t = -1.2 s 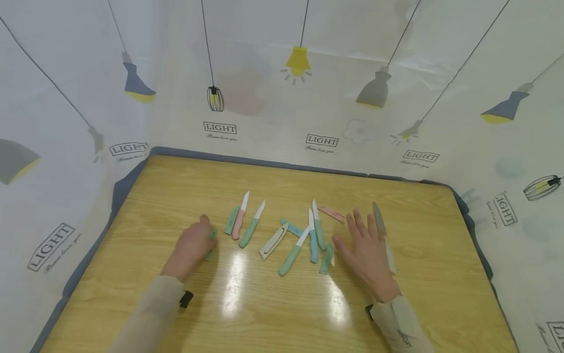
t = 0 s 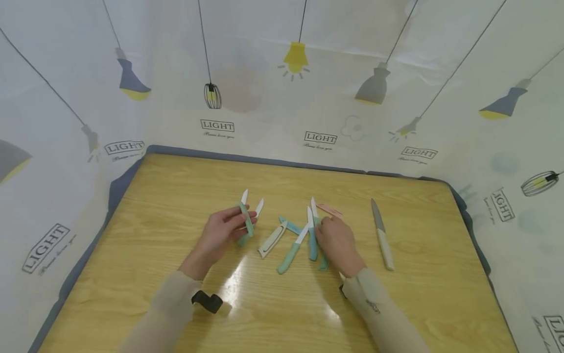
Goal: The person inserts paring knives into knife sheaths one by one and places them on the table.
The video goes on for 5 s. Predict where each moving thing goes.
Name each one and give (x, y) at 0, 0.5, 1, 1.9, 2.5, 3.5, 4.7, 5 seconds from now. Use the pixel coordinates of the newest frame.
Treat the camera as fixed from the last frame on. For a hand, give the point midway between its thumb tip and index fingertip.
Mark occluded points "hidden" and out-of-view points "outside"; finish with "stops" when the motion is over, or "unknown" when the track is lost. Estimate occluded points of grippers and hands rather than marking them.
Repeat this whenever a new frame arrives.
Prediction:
green knife sheath: (248, 221) (251, 218) (252, 216) (255, 214) (259, 209) (267, 207) (271, 209) (274, 212)
green-handled paring knife: (316, 221) (317, 219) (319, 219) (324, 219) (318, 227) (301, 239) (297, 236) (296, 236)
left hand: (250, 209) (252, 208) (254, 206) (257, 202) (261, 198) (268, 199) (273, 203) (276, 205)
right hand: (319, 228) (319, 228) (324, 232) (324, 223) (319, 231) (302, 241) (296, 238) (295, 237)

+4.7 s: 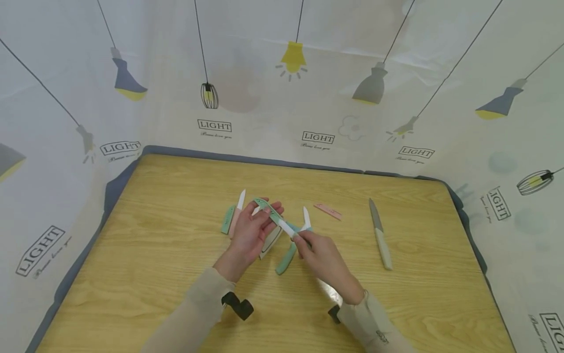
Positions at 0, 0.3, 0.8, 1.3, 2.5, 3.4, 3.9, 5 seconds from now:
green knife sheath: (269, 210) (272, 212) (277, 216) (281, 219) (335, 214) (397, 215) stops
green-handled paring knife: (295, 236) (295, 236) (296, 235) (297, 235) (345, 233) (405, 232) stops
left hand: (271, 203) (274, 205) (280, 208) (283, 211) (266, 211) (237, 211) (228, 211) (234, 207)
right hand: (294, 239) (293, 237) (294, 237) (292, 237) (341, 232) (397, 232) stops

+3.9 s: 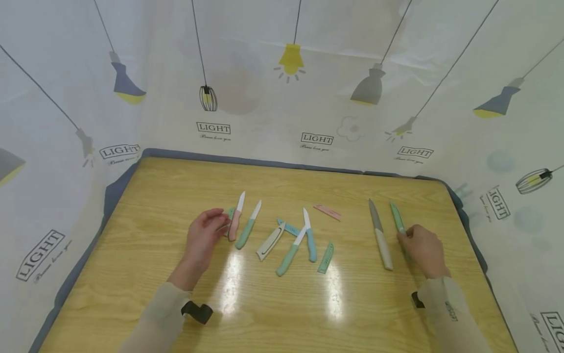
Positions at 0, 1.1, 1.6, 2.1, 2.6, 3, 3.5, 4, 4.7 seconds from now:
green knife sheath: (231, 215) (231, 215) (228, 220) (228, 217) (229, 215) (225, 214) (223, 212) (235, 211) (243, 215)
left hand: (228, 212) (233, 209) (234, 210) (230, 213) (228, 219) (226, 215) (229, 208) (240, 206) (247, 209)
right hand: (398, 233) (401, 232) (394, 231) (390, 231) (390, 232) (383, 231) (350, 232) (317, 241) (295, 250)

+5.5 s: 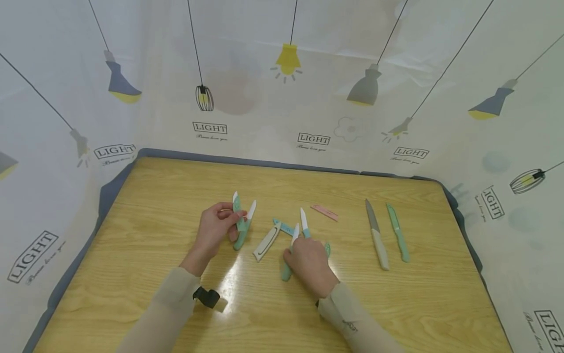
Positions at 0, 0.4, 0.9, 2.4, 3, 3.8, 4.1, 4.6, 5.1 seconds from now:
green knife sheath: (239, 216) (239, 216) (244, 214) (253, 216) (256, 216) (257, 216) (259, 216) (261, 217) (267, 219)
green-handled paring knife: (292, 247) (293, 248) (298, 244) (305, 238) (298, 245) (292, 246) stops
left hand: (243, 209) (244, 208) (248, 208) (258, 203) (260, 204) (261, 205) (263, 205) (265, 206) (271, 208)
right hand: (292, 250) (297, 254) (299, 246) (303, 236) (297, 244) (292, 247) stops

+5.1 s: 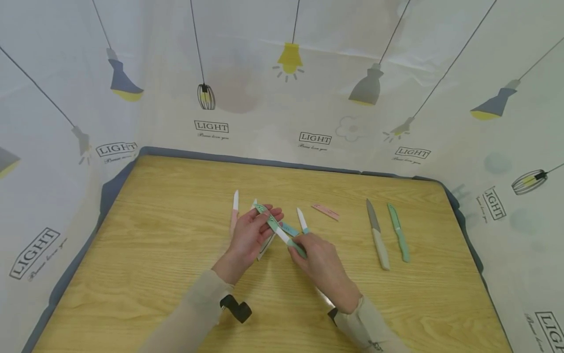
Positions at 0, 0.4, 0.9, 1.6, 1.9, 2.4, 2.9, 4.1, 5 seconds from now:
green knife sheath: (268, 218) (271, 218) (272, 219) (277, 220) (278, 220) (289, 218) (352, 208) (406, 218) (405, 219)
green-handled paring knife: (291, 244) (291, 243) (292, 241) (292, 240) (293, 240) (305, 240) (363, 227) (412, 234) (411, 233)
left hand: (272, 207) (275, 208) (277, 208) (282, 212) (282, 212) (278, 211) (256, 208) (240, 211) (255, 214)
right hand: (293, 244) (291, 242) (291, 241) (291, 238) (291, 238) (304, 238) (357, 224) (406, 232) (407, 231)

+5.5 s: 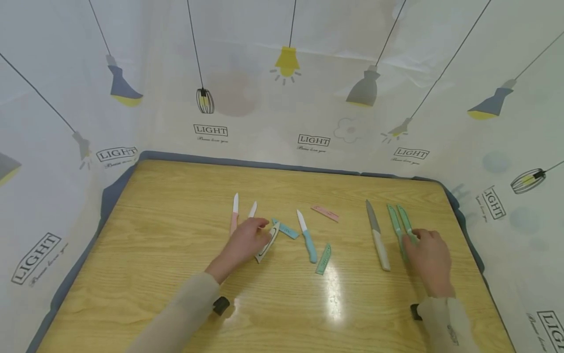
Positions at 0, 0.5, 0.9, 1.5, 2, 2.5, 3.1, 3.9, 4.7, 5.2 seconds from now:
cream knife sheath: (268, 243) (273, 234) (273, 233) (275, 222) (270, 220) (268, 220) (264, 221) (257, 218) (255, 215) (258, 212)
cream-handled steel knife: (377, 234) (377, 234) (377, 234) (377, 234) (377, 234) (373, 233) (372, 233) (366, 227) (328, 239) (306, 250)
left hand: (271, 226) (272, 235) (271, 237) (275, 221) (272, 214) (268, 213) (265, 213) (261, 207) (260, 205) (261, 203)
right hand: (403, 231) (395, 230) (392, 230) (380, 231) (376, 231) (373, 237) (375, 239) (370, 229) (333, 244) (314, 255)

